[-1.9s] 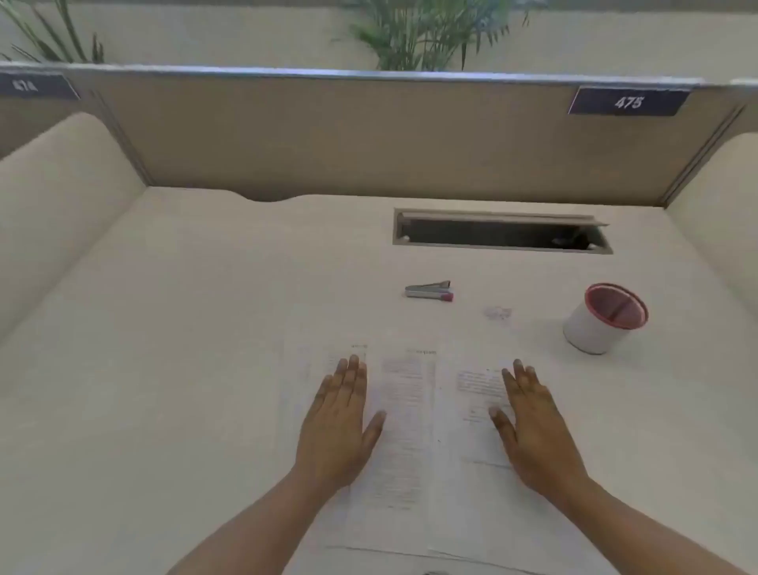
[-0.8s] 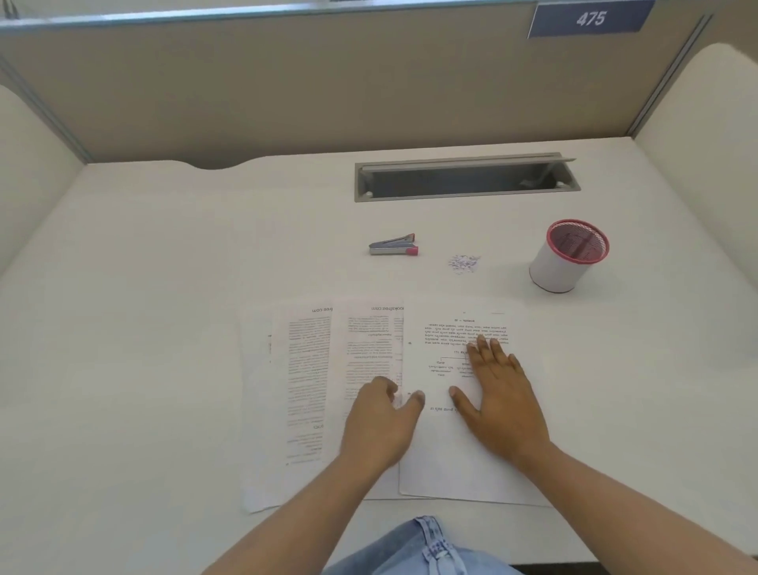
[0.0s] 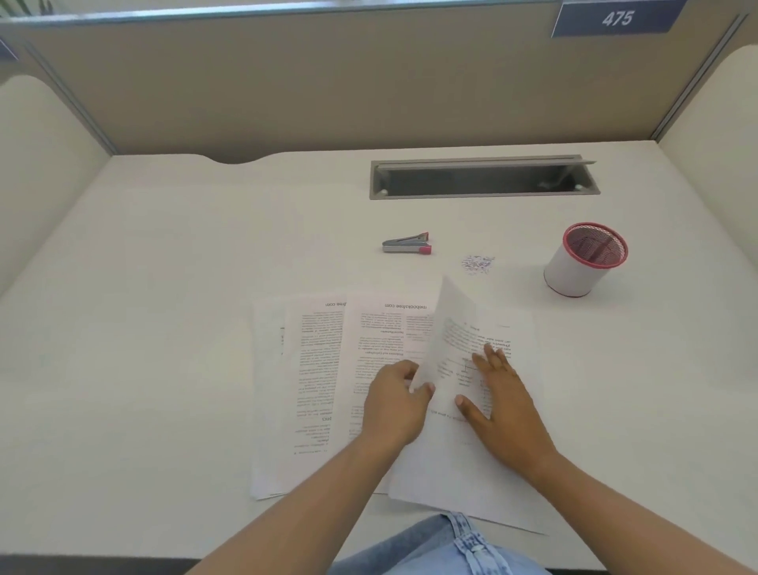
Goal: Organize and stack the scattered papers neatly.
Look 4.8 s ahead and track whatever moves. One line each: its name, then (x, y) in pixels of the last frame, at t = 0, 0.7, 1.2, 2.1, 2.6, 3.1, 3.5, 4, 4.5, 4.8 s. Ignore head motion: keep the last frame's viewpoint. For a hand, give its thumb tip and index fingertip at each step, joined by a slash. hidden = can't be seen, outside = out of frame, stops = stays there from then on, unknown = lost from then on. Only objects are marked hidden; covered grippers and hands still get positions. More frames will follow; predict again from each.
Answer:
printed sheet with tree diagram: (468, 403) (464, 386) (478, 391) (445, 371) (449, 374) (443, 359) (427, 354) (446, 353) (420, 342) (425, 351)
printed text sheet: (379, 356) (353, 347) (367, 331) hidden hidden hidden hidden hidden hidden hidden
printed text sheet: (313, 391) (313, 391) (313, 391) (330, 383) (330, 381) (324, 351) (302, 382) (317, 385) hidden hidden
left hand: (431, 379)/(432, 375) (364, 362)/(337, 355) (372, 363)/(365, 360) (317, 370)/(273, 364) (300, 369)/(292, 380) (319, 349)/(327, 338) (267, 367)/(271, 376) (287, 361)/(283, 361) (335, 314)/(352, 312) (330, 301)/(373, 311)
right hand: (458, 394)/(476, 349) (514, 401)/(504, 385) (525, 396)/(514, 380) (475, 370)/(468, 372) (479, 379)/(474, 376) (473, 359)/(464, 357) (455, 350)/(447, 346) (472, 355)/(463, 351) (467, 324)/(460, 319) (461, 331)/(460, 321)

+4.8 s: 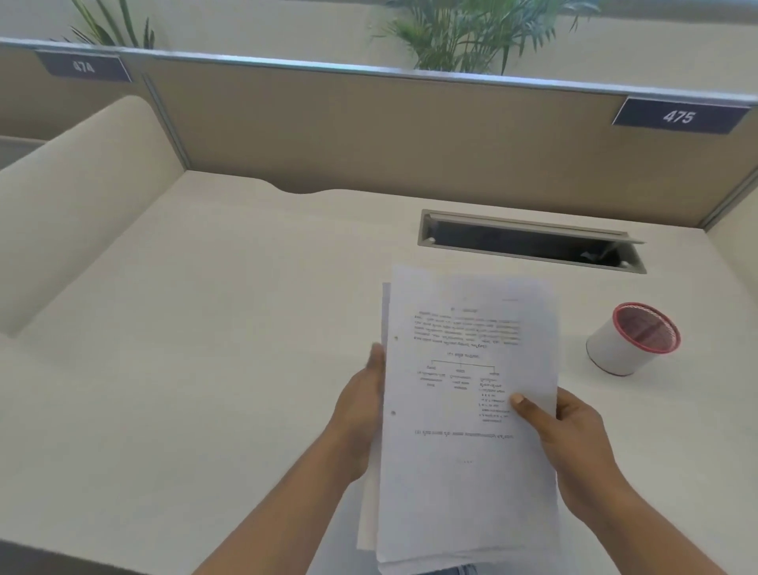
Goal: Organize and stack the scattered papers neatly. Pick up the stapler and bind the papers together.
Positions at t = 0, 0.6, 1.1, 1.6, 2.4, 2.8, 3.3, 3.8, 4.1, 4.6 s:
printed sheet with tree diagram: (469, 409) (450, 371) (472, 354) (491, 361) (496, 339) (500, 342) (502, 333) (479, 350) (450, 402) (431, 404)
left hand: (388, 345)/(426, 361) (386, 319)/(402, 317) (449, 324)/(437, 302) (416, 293)/(471, 304) (462, 307)/(471, 281) (454, 315)/(460, 292) (444, 321)/(456, 299) (440, 340)/(442, 335) (400, 323)/(409, 319) (390, 334)/(399, 326)
right hand: (512, 396)/(510, 385) (495, 379)/(483, 374) (502, 360)/(514, 328) (537, 347)/(536, 324) (549, 327)/(543, 304) (546, 336)/(552, 305) (543, 342)/(551, 311) (513, 365)/(508, 348) (487, 399)/(475, 387) (487, 334)/(494, 324)

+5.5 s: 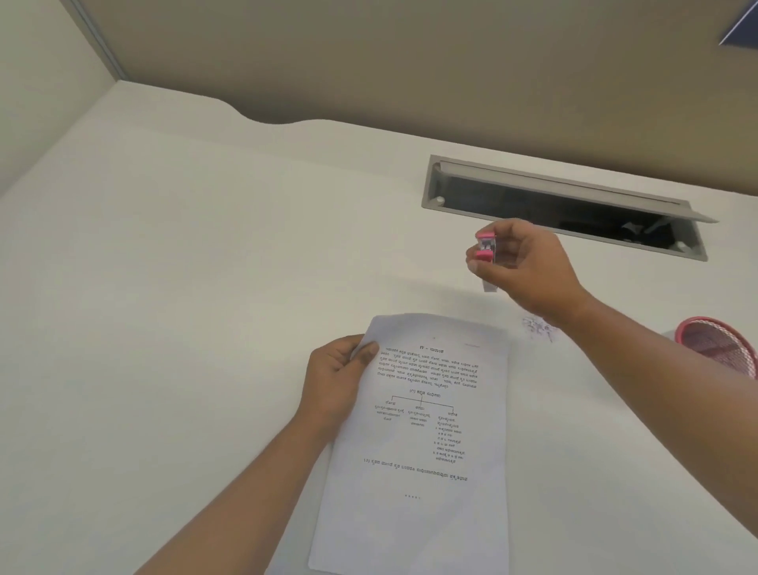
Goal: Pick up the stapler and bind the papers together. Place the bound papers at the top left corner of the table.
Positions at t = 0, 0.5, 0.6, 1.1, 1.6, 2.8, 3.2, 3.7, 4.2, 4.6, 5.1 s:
printed sheet with tree diagram: (422, 445) (418, 439) (417, 439) (417, 439) (416, 440) (420, 441) (422, 436) (423, 438) (442, 496) outside outside
small metal stapler with pink tips: (487, 258) (411, 323) (405, 322) (403, 314) (398, 327) (451, 278) (461, 283) (464, 292) stops
left hand: (374, 345)/(388, 338) (374, 346)/(388, 347) (374, 345)/(389, 351) (373, 346)/(389, 340) (374, 345)/(390, 342) (375, 346)/(390, 340) (376, 345)/(392, 340) (375, 346)/(390, 340) (415, 394)/(449, 390) (435, 519)/(487, 485) outside/(520, 562)
right hand: (467, 266)/(475, 241) (397, 340)/(385, 306) (391, 337)/(380, 304) (393, 334)/(384, 305) (387, 344)/(381, 323) (468, 291)/(467, 263) (481, 299)/(484, 275) (492, 300)/(506, 273) (507, 443)/(484, 439) outside/(541, 555) outside

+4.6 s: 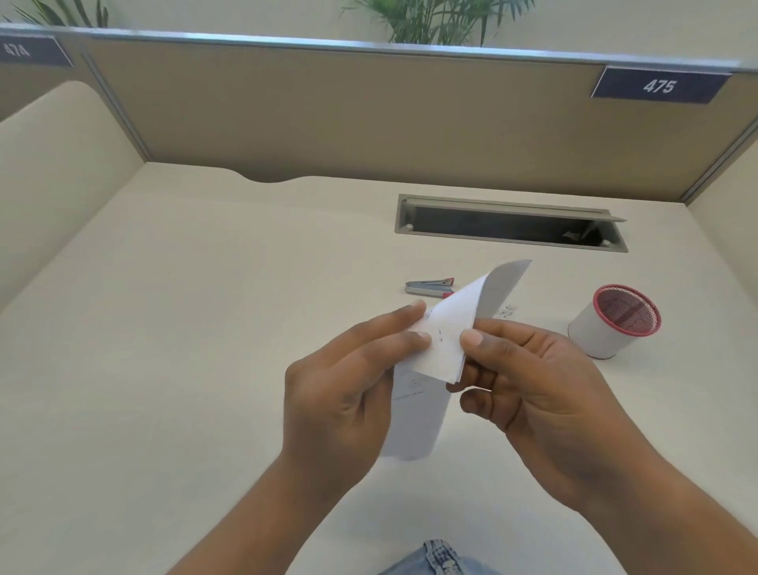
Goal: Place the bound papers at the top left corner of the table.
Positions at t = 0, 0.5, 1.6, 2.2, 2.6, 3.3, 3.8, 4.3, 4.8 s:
printed sheet with tree diagram: (436, 368) (448, 356) (427, 374) (425, 416) (424, 390) (394, 393) (339, 332) (340, 269) (326, 248)
left hand: (380, 332)/(413, 330) (381, 343)/(417, 333) (400, 321)/(425, 334) (398, 374)/(432, 367) (370, 366)/(388, 379) (337, 396)/(363, 416) (281, 344)/(292, 349) (282, 308)/(283, 300) (278, 286)/(269, 285)
right hand: (462, 344)/(433, 340) (472, 356)/(427, 343) (491, 364)/(448, 352) (473, 368)/(448, 401) (457, 382)/(422, 386) (515, 296)/(482, 308) (408, 406)/(400, 413) (387, 310)/(378, 315) (367, 290)/(366, 277)

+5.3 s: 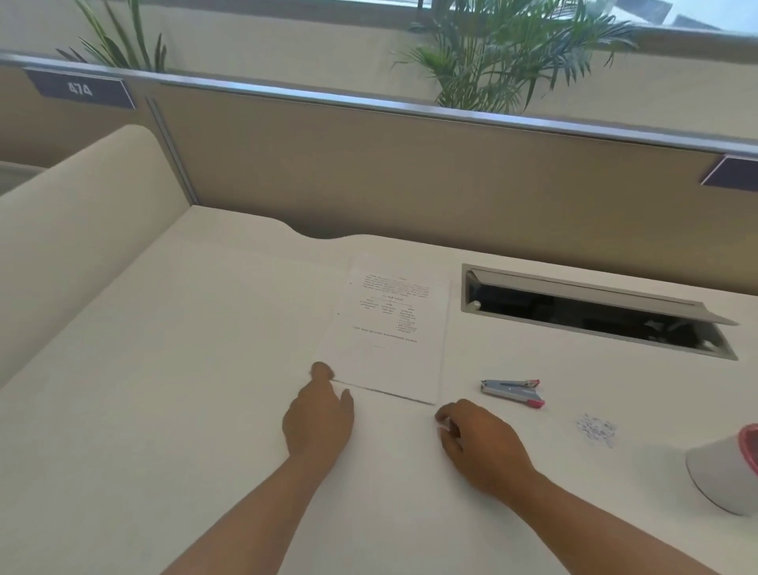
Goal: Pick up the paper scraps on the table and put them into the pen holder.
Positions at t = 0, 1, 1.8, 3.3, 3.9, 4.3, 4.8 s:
small paper scraps: (598, 429) (598, 429) (585, 429) outside outside outside outside
left hand: (342, 387)/(327, 377) (485, 502)/(462, 454) (486, 502)/(462, 454) (490, 505)/(462, 455) stops
right hand: (445, 425)/(438, 412) (626, 475)/(629, 442) (602, 425)/(587, 426) outside outside outside outside

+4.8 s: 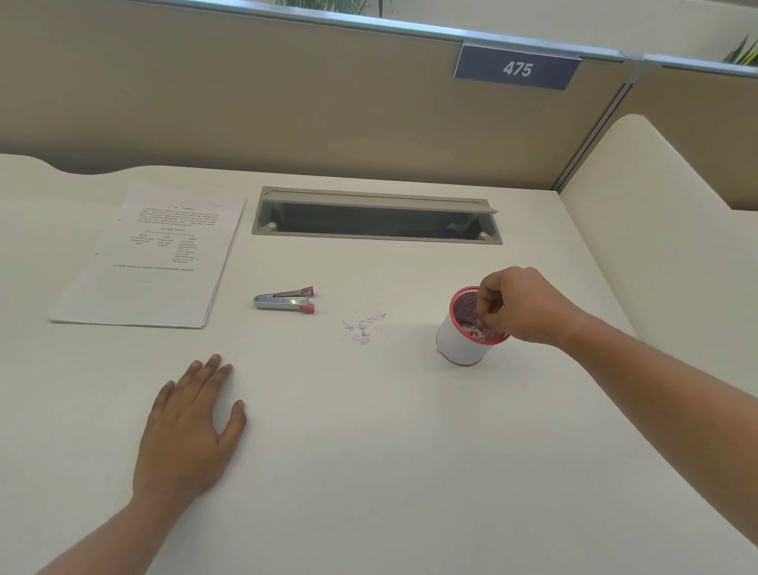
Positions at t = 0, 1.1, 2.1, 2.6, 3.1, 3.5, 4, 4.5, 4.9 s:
small paper scraps: (480, 326) (361, 327) (345, 340) (358, 344) (354, 337) (364, 344) (358, 346) (358, 346) (346, 347)
right hand: (490, 317)/(482, 317) (448, 274)/(428, 273) (349, 351)/(342, 338) (353, 410)/(346, 363) (367, 319)/(351, 297) (392, 336)/(370, 315) (383, 334)/(367, 321) (383, 331)/(360, 321) (345, 347)/(344, 348)

